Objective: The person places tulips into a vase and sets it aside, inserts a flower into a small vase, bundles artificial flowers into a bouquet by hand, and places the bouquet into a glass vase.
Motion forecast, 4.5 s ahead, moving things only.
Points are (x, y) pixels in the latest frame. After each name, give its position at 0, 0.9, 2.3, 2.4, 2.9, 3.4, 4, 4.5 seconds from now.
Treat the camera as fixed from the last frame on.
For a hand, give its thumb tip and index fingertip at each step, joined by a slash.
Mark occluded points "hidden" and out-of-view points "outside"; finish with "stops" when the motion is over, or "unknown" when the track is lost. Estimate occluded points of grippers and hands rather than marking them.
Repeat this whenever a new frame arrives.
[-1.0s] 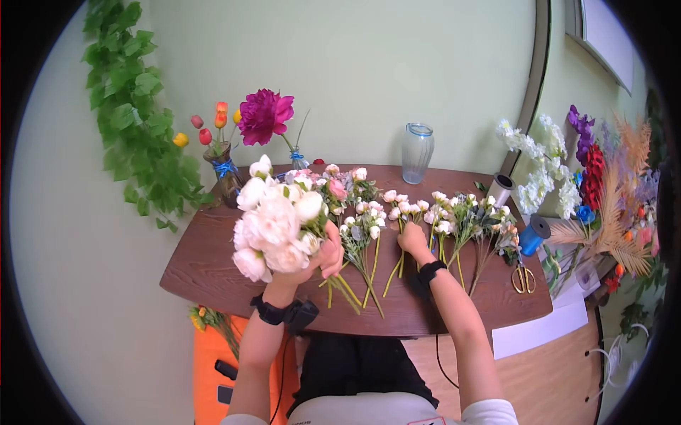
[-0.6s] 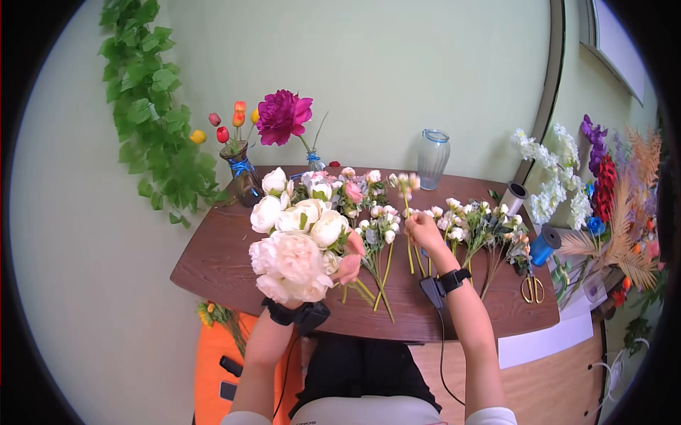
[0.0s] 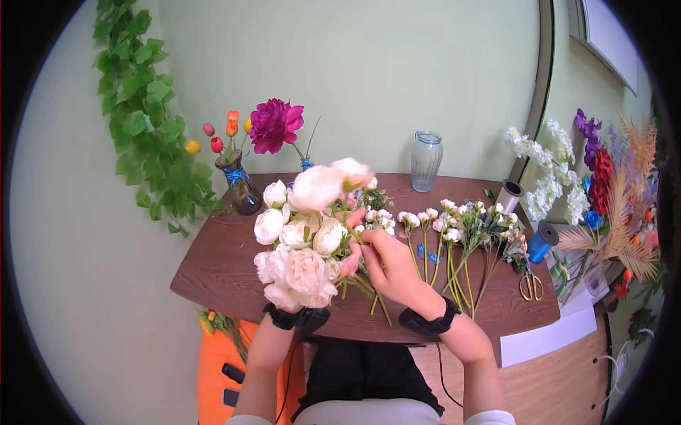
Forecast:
bouquet of white and pale pink peonies: (299, 246) (308, 258) (298, 260) (300, 259) (297, 259) (269, 241) (271, 242) (281, 244)
pale pink peony stem: (335, 189) (347, 204) (330, 191) (356, 174) (316, 208) (281, 196) (281, 201) (292, 204)
white bud sprig with gray-green leaves: (378, 223) (378, 223) (378, 223) (378, 223) (378, 223) (378, 223) (368, 236) (360, 227)
left hand: (362, 260)/(363, 212) (364, 258)/(371, 227) (365, 263)/(368, 218) (364, 264)/(367, 214) (343, 258)/(351, 232) (328, 244)/(333, 244) (320, 242)/(323, 248) (322, 240)/(323, 240)
right hand: (367, 249)/(364, 239) (368, 261)/(368, 255) (372, 244)/(362, 245) (377, 239)/(367, 237) (360, 257)/(350, 245) (371, 242)/(362, 237) (369, 269)/(381, 270) (374, 267)/(381, 255)

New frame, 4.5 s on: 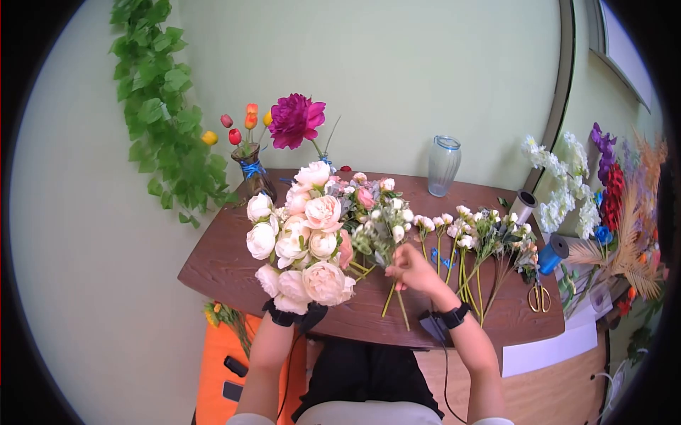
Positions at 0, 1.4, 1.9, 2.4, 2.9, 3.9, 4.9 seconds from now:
bouquet of white and pale pink peonies: (301, 242) (357, 242) (381, 249) (378, 244) (385, 245) stops
white bud sprig with gray-green leaves: (383, 229) (436, 258) (442, 254) (441, 257) (446, 249) (438, 261) (440, 248)
left hand: (344, 240)/(344, 240) (381, 235)/(378, 225) (372, 260)/(368, 247) (372, 271)/(368, 254) (373, 262)/(369, 242) (380, 245)/(382, 232) (374, 245)/(373, 238)
right hand: (390, 269)/(397, 258) (393, 266)/(388, 248) (398, 259)/(392, 242) (395, 265)/(388, 246) (403, 262)/(395, 243) (401, 264)/(390, 242) (393, 285)/(385, 247)

